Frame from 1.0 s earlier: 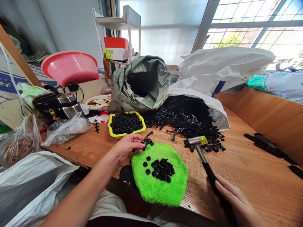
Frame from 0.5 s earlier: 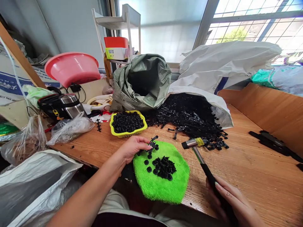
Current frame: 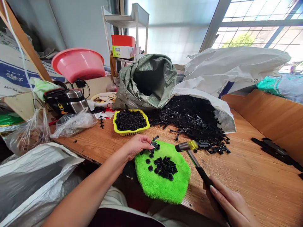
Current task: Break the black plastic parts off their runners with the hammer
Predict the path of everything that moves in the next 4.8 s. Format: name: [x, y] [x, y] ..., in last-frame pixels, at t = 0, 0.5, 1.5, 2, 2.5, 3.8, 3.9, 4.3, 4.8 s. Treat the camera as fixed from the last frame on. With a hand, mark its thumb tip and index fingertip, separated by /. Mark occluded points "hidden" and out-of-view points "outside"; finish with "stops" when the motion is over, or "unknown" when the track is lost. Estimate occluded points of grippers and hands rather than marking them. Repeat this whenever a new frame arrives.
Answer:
yellow-faced hammer with black grip: [200, 170] [182, 159] [189, 161] hidden hidden [179, 167] [178, 166] [211, 166] [215, 173]
black plastic runner with side rings: [153, 144] [154, 145] [149, 140] [140, 162] [141, 161] [141, 161] [142, 160] [136, 148] [145, 154]
left hand: [156, 149]/[152, 146] [155, 149]/[151, 146] [150, 145]/[145, 143] [140, 160]/[142, 159] [144, 158]/[146, 158] [143, 157]/[141, 166] [143, 157]/[140, 166] [138, 151]/[142, 147] [151, 153]/[145, 152]
right hand: [214, 188]/[204, 181] [190, 172]/[185, 176] [198, 175]/[192, 179] unknown

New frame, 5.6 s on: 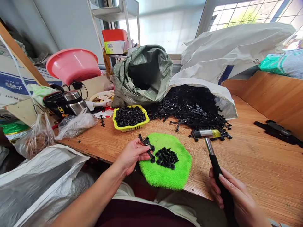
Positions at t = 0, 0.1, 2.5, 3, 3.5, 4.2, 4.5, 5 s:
yellow-faced hammer with black grip: [214, 160] [212, 161] [262, 161] outside [277, 171] [261, 164] stops
black plastic runner with side rings: hidden hidden hidden hidden [174, 114] [144, 148] [144, 148] [147, 144]
right hand: [218, 174]/[211, 177] [218, 174]/[210, 178] [255, 159]/[245, 150] outside [266, 175]/[247, 168] [261, 177]/[249, 173] [262, 179]/[251, 173] [259, 177]/[250, 174]

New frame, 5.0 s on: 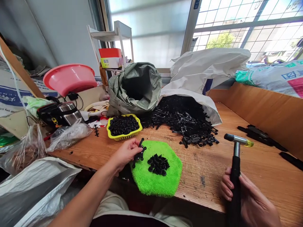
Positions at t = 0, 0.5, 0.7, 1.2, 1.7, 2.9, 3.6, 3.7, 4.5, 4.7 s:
yellow-faced hammer with black grip: [236, 163] [235, 163] [233, 162] [233, 163] [233, 162] [177, 166] [164, 158] [161, 161] [184, 165] [183, 164]
black plastic runner with side rings: [139, 152] [153, 151] [145, 150] [136, 153] [138, 152] [132, 161] [133, 161] [133, 159] [143, 155] [143, 155]
left hand: [145, 149]/[140, 148] [157, 152]/[157, 153] [148, 147]/[147, 148] [143, 148]/[138, 148] [146, 147]/[139, 148] [139, 154]/[134, 153] [139, 154]/[135, 152] [139, 155]/[135, 153] [149, 150]/[142, 149] [148, 150]/[142, 148]
right hand: [237, 177]/[230, 174] [236, 175]/[228, 172] [237, 176]/[229, 172] [233, 175]/[226, 172] [234, 174]/[227, 172] [189, 182]/[179, 177] [172, 167]/[171, 172] [172, 169]/[170, 172] [194, 181]/[185, 180] [192, 177]/[188, 184]

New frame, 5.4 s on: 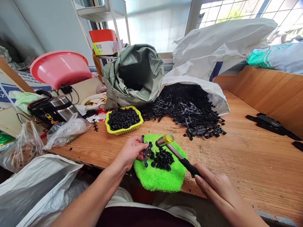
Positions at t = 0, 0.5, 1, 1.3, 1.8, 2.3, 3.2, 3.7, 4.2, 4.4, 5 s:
yellow-faced hammer with black grip: [184, 162] [176, 166] [177, 164] [177, 165] [176, 163] [209, 165] [182, 172] [181, 172] [180, 172] [200, 156] [176, 140]
black plastic runner with side rings: [145, 151] [145, 151] [146, 150] [145, 150] [146, 150] [141, 167] [142, 173] [142, 172] [141, 171] [133, 159] [144, 145]
left hand: [152, 144]/[143, 144] [151, 144]/[142, 144] [150, 145]/[143, 143] [151, 145]/[143, 144] [153, 146]/[145, 144] [147, 164]/[144, 164] [146, 166]/[148, 171] [146, 163]/[145, 174] [145, 166]/[143, 177] [140, 151]/[142, 158] [148, 140]/[148, 145]
right hand: [199, 177]/[186, 170] [195, 178]/[190, 183] [196, 174]/[190, 176] [195, 177]/[189, 180] [192, 174]/[186, 175] [225, 182]/[214, 184] [206, 187]/[191, 183] [203, 185]/[193, 187] [198, 186]/[191, 186] [209, 171]/[199, 174] [184, 149]/[181, 154]

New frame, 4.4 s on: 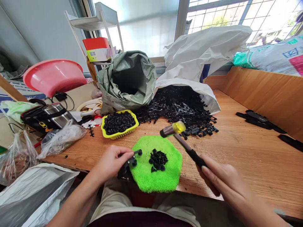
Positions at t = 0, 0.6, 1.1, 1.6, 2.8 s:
yellow-faced hammer with black grip: [192, 154] [170, 140] [201, 143] [206, 150] hidden
black plastic runner with side rings: [130, 161] [140, 148] [138, 149] [137, 131] [148, 141]
left hand: [136, 154]/[138, 160] [143, 142]/[144, 147] [138, 151]/[139, 147] [139, 132]/[137, 129] [152, 141]/[149, 138]
right hand: [201, 168]/[193, 172] [178, 149]/[176, 154] [205, 154]/[203, 162] [212, 160]/[205, 164] unknown

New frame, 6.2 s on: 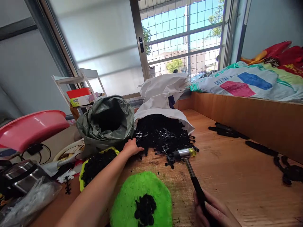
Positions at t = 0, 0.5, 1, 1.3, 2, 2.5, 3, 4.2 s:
yellow-faced hammer with black grip: hidden [198, 185] [196, 185] [195, 185] [194, 184] [193, 184] [193, 184] [191, 183]
small bunch of black plastic runners: hidden hidden [132, 165] [132, 170] [97, 212] [86, 213] stops
left hand: [144, 150]/[138, 143] [129, 150]/[132, 149] [128, 166]/[130, 161] [128, 171]/[133, 162] [102, 201]/[99, 204] [136, 207]/[143, 192] [133, 215]/[131, 206] [134, 189]/[137, 192]

